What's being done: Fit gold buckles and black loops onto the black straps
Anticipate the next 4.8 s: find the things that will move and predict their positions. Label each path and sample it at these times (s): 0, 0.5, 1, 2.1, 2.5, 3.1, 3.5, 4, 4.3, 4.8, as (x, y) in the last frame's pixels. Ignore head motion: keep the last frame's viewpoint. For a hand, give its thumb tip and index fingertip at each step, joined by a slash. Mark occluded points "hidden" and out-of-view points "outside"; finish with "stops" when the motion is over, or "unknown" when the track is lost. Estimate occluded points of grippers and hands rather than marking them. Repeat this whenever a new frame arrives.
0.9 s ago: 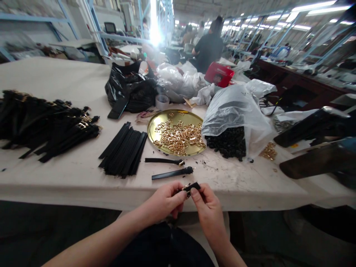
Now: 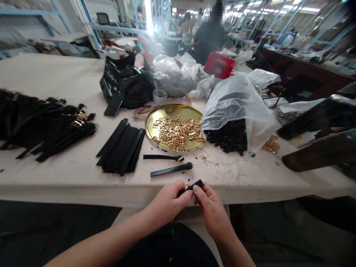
black strap: (188, 189) (190, 189) (188, 194) (192, 188) (195, 192) (189, 179) (189, 165) (191, 190) (189, 195) (183, 198)
gold buckle: (187, 188) (189, 186) (187, 191) (189, 187) hidden hidden hidden (194, 190) (188, 188) (199, 197)
small black loop: hidden hidden hidden hidden hidden (224, 148) (211, 160) (204, 187) (197, 195) (195, 202)
left hand: (193, 193)/(188, 200) (191, 191)/(188, 199) (191, 197)/(186, 206) (192, 192)/(188, 199) (194, 195)/(184, 200) (193, 179)/(190, 185) (195, 166)/(193, 172) (194, 190)/(197, 178) (192, 195)/(190, 185) (193, 198)/(188, 196)
right hand: (195, 186)/(194, 192) (195, 187)/(197, 191) (193, 192)/(192, 195) (196, 187)/(198, 193) (193, 192)/(196, 195) (227, 151)/(225, 150) (213, 158)/(212, 161) (201, 188)/(202, 185) (212, 195)/(201, 195) (197, 202)/(197, 204)

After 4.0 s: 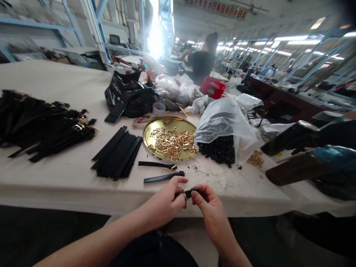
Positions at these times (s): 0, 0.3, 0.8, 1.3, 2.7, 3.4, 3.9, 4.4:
black strap: (182, 195) (180, 199) (175, 203) (179, 205) (174, 225) (174, 225) (171, 228) (172, 230)
gold buckle: (185, 196) (180, 193) (189, 202) (193, 198) hidden hidden (188, 228) (189, 231)
small black loop: (194, 192) (187, 199) (185, 207) (183, 204) (176, 226) (175, 225) (174, 228) (176, 230)
left hand: (185, 195)/(188, 185) (182, 200)/(182, 191) (183, 204)/(179, 202) (181, 202)/(181, 199) (171, 231)/(176, 230) (174, 230)/(174, 228) (171, 234)/(171, 233) (173, 237)/(172, 236)
right hand: (191, 193)/(193, 191) (200, 198)/(190, 199) (187, 206)/(187, 209) (187, 198)/(190, 204) (181, 228)/(182, 228) (182, 227)/(177, 231) (179, 231)/(179, 226) (181, 233)/(177, 232)

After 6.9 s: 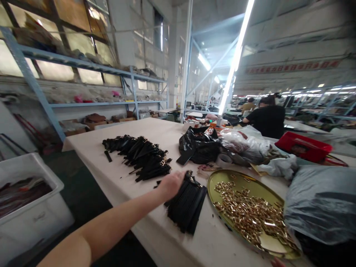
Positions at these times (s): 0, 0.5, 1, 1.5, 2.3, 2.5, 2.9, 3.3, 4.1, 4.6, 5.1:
black strap: (174, 180) (158, 167) hidden hidden hidden hidden hidden hidden hidden hidden hidden
black strap: hidden hidden (179, 180) (246, 265) outside outside outside outside outside (258, 247) outside
gold buckle: hidden hidden hidden hidden hidden hidden hidden hidden hidden (272, 216) outside
left hand: (178, 180)/(185, 172) (166, 166)/(166, 161) (185, 173)/(181, 174) (266, 257)/(258, 247) outside outside outside outside outside (260, 246)/(258, 261) outside

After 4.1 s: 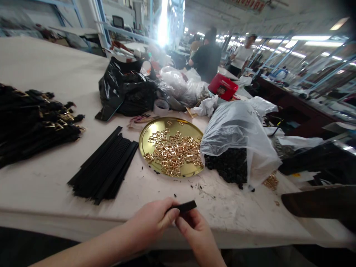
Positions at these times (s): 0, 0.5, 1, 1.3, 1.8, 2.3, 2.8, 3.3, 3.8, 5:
black strap: (177, 209) (170, 190) (170, 209) (165, 215) (169, 215) (173, 227) (178, 227) (176, 242) (176, 239) (179, 200)
gold buckle: hidden (190, 153) (189, 209) (187, 219) (184, 219) (188, 220) (177, 226) (174, 239) (175, 238) (178, 199)
left hand: (178, 210)/(179, 209) (171, 190)/(170, 201) (184, 214)/(181, 217) (183, 222)/(178, 219) (182, 221)/(174, 222) (171, 224)/(164, 239) (175, 231)/(179, 230) (179, 248)/(172, 247) (178, 247)/(171, 245) (184, 207)/(179, 214)
right hand: (179, 216)/(177, 208) (190, 155)/(186, 156) (189, 206)/(185, 201) (190, 216)/(186, 205) (182, 228)/(181, 209) (193, 221)/(187, 207) (174, 233)/(172, 217) (185, 236)/(181, 248) (180, 244)/(179, 242) (225, 192)/(222, 190)

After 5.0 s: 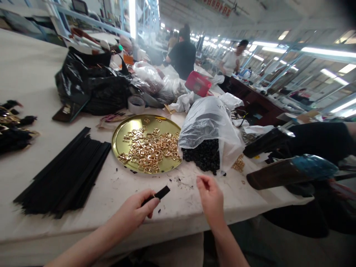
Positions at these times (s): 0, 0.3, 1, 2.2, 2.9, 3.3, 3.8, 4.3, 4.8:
black strap: (155, 197) (157, 201) (161, 219) (155, 212) (147, 242) (148, 263) outside (149, 262) outside
gold buckle: (154, 196) (159, 200) hidden hidden (165, 234) (173, 246) (172, 255) (172, 255) (167, 257)
small black loop: hidden (203, 167) (178, 213) (160, 213) (160, 242) (162, 261) (159, 264) outside outside
left hand: (160, 202)/(155, 210) (164, 205)/(159, 214) (163, 222)/(159, 231) (157, 216)/(154, 218) (155, 251)/(153, 247) outside/(151, 266) outside outside/(153, 266) outside
right hand: (198, 181)/(196, 179) (203, 165)/(203, 167) (180, 212)/(175, 208) (178, 207)/(164, 211) (163, 242)/(161, 239) (169, 254)/(165, 250) (160, 256)/(167, 257) (155, 259)/(160, 250) (155, 265)/(158, 255)

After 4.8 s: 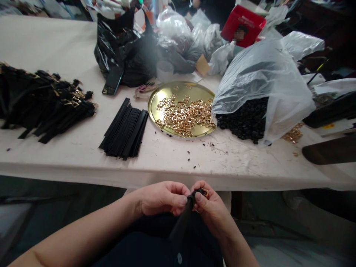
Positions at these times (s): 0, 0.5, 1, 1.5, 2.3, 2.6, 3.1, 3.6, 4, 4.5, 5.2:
black strap: (184, 217) (182, 208) (175, 202) (186, 198) (183, 198) (184, 201) (184, 204) (184, 206) (185, 207) (186, 199) (183, 205)
small black loop: (190, 200) (194, 202) (191, 198) (188, 198) (187, 199) (188, 203) (188, 205) (188, 207) (188, 209) (190, 200) (188, 207)
gold buckle: (205, 192) (205, 198) (210, 198) (207, 201) (202, 205) (203, 208) (202, 210) (204, 210) (202, 214) (205, 203) (200, 208)
small black loop: (193, 197) (197, 201) (195, 198) (194, 198) (193, 200) (194, 204) (194, 206) (194, 208) (193, 209) (195, 200) (193, 205)
left hand: (190, 204)/(188, 202) (196, 200)/(190, 200) (193, 197)/(193, 198) (185, 204)/(183, 208) (182, 203)/(179, 207) (182, 206)/(180, 206) (184, 209)/(179, 212) (183, 212)/(180, 217) (185, 215)/(180, 214) (184, 204)/(182, 205) (182, 213)/(185, 202)
right hand: (196, 194)/(196, 191) (200, 198)/(198, 194) (198, 196)/(198, 193) (192, 199)/(195, 196) (194, 203)/(192, 200) (194, 208)/(192, 204) (193, 209)/(191, 207) (195, 211)/(192, 207) (194, 212)/(191, 210) (194, 203)/(194, 199) (192, 207)/(189, 201)

